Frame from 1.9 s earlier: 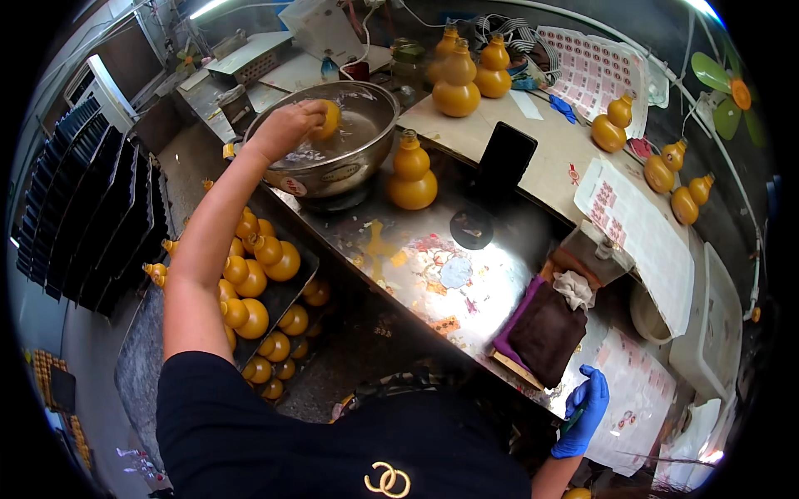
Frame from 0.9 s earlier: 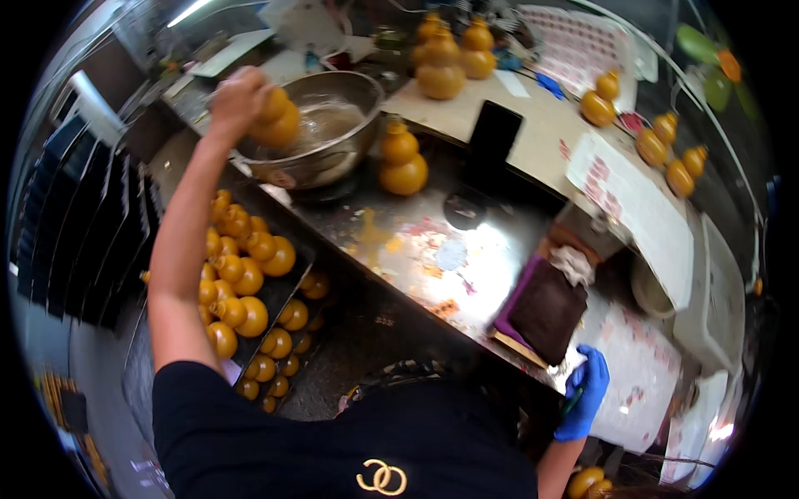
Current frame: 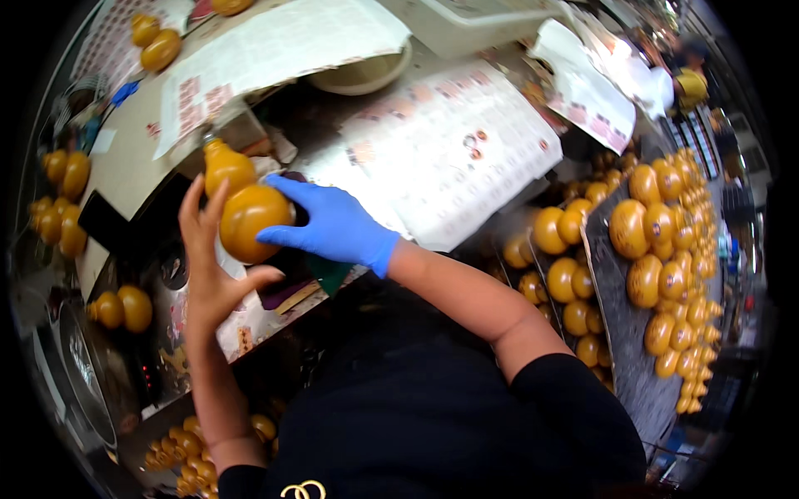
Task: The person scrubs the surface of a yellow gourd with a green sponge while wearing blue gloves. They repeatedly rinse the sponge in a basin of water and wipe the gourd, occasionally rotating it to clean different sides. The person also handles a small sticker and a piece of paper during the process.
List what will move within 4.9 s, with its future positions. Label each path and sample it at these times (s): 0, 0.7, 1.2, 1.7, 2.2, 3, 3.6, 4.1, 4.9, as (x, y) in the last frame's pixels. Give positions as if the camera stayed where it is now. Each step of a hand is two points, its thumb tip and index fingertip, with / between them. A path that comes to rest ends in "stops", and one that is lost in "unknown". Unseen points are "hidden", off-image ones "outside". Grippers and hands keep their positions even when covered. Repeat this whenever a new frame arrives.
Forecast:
green plastic squeegee: (330, 274) (489, 231) (450, 230) (485, 270) (464, 257) (406, 221) (330, 214) (345, 242) (344, 243)
clear barcode decal: hidden hidden hidden hidden (470, 219) (317, 197) (257, 216) (265, 215) (270, 215)
left hand: (269, 253)/(223, 180) (277, 237)/(238, 200) (279, 238)/(240, 200) (278, 237)/(239, 201) (282, 240)/(217, 201) (281, 238)/(225, 202) (245, 223)/(226, 195) (251, 225)/(230, 192) (253, 225)/(233, 196)
right hand: (269, 237)/(277, 180) (488, 182)/(487, 165) (433, 180)/(416, 162) (471, 218)/(460, 197) (475, 225)/(467, 223) (331, 194)/(334, 189) (263, 206)/(245, 176) (268, 217)/(272, 188) (272, 210)/(280, 182)

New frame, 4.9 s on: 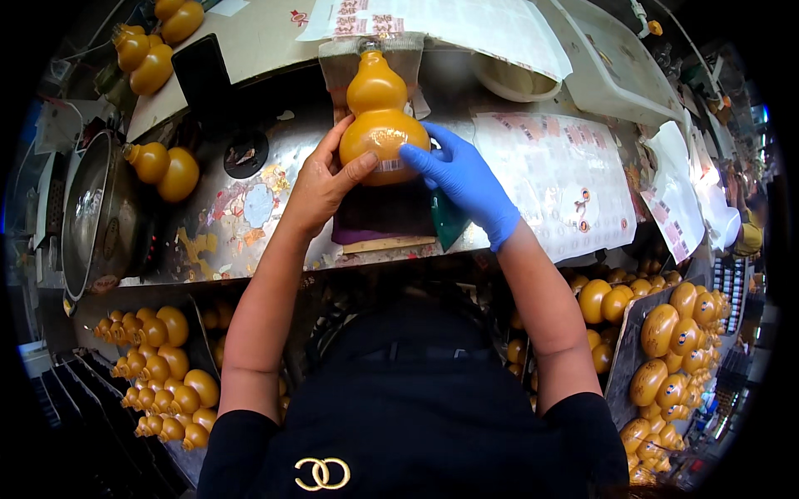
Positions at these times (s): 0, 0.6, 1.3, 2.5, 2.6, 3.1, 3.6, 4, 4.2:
green plastic squeegee: (447, 218) (448, 221) (435, 177) (473, 188) (464, 187) (459, 172) (458, 183) (450, 202) (465, 170)
left hand: (376, 155)/(355, 120) (380, 161)/(356, 118) (380, 157)/(357, 116) (379, 124)/(358, 103) (379, 125)/(359, 103) (368, 119)/(358, 103) (377, 114)/(354, 94) (368, 133)/(355, 105) (352, 128)/(351, 110)
right hand: (404, 152)/(409, 133) (402, 155)/(410, 134) (432, 168)/(449, 149) (442, 113)/(433, 133) (413, 119)/(419, 128) (403, 117)/(408, 133) (404, 117)/(412, 129) (411, 128)/(406, 142) (454, 119)/(434, 132)

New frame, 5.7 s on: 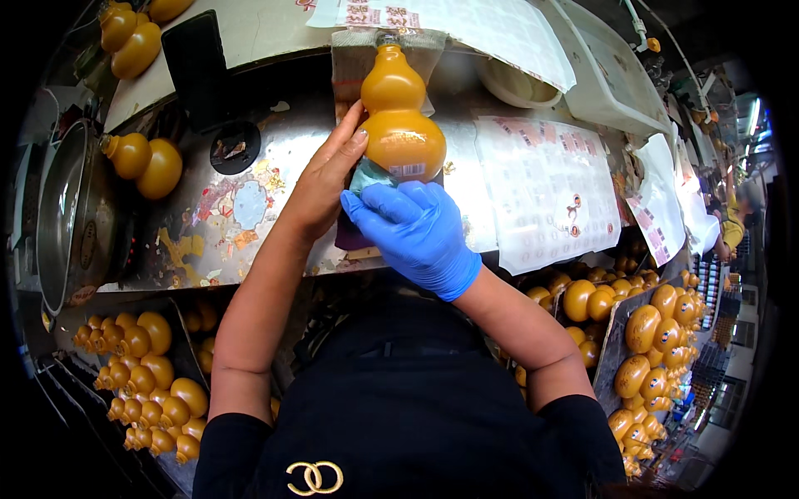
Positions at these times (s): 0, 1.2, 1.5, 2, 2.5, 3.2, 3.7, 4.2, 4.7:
green plastic squeegee: (372, 178) (420, 123) (411, 87) (428, 178) (524, 194) (521, 93) (488, 74) (532, 135) (524, 130)
red and gold Chinese character decal: (402, 19) (402, 19) (402, 19) (402, 19) (402, 19) (402, 19) (431, 17) (507, 53) (515, 62)
left hand: (362, 130)/(368, 106) (359, 128)/(360, 102) (358, 127)/(360, 101) (354, 128)/(356, 105) (391, 191)/(368, 111) unknown
right hand: (365, 229)/(354, 200) (420, 116)/(405, 91) (415, 96)/(412, 63) (424, 223)/(410, 218) (524, 140)/(499, 157) (502, 46)/(477, 36) (458, 29)/(432, 19) (523, 82)/(516, 55) (528, 89)/(523, 70)

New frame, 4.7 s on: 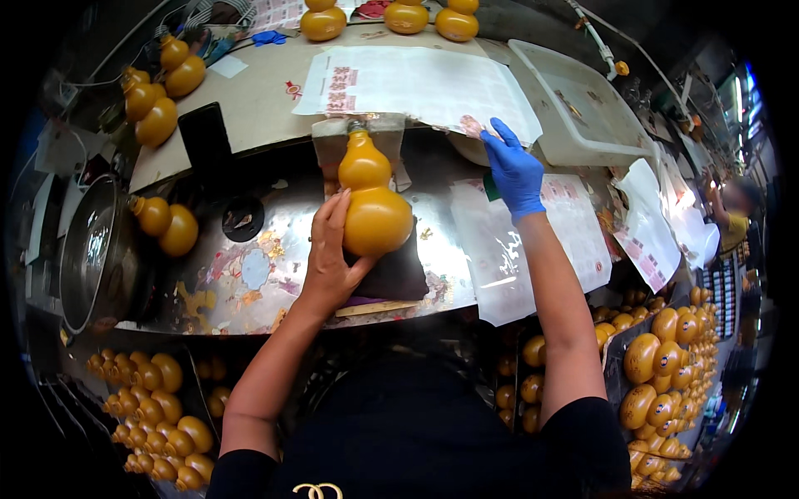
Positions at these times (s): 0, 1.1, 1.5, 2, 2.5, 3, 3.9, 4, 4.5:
green plastic squeegee: (492, 187) (449, 292) (434, 278) (432, 279) (427, 274) (427, 279) (426, 282) (426, 282) (387, 248)
red and gold Chinese character decal: (472, 126) (376, 216) stops
left hand: (376, 251)/(347, 193) (356, 219)/(335, 182) (361, 233)/(339, 189) (359, 234)/(343, 194) (358, 226)/(341, 193) (353, 227)/(339, 192) (356, 230)/(339, 194) (356, 230)/(340, 194) (358, 228)/(341, 187)
right hand: (492, 148)/(484, 131) (420, 226)/(419, 194) (390, 222)/(386, 212) (393, 224)/(389, 205) (392, 216)/(385, 204) (390, 223)/(390, 200) (386, 223)/(391, 203) (389, 221)/(390, 204) (387, 247)/(405, 228)

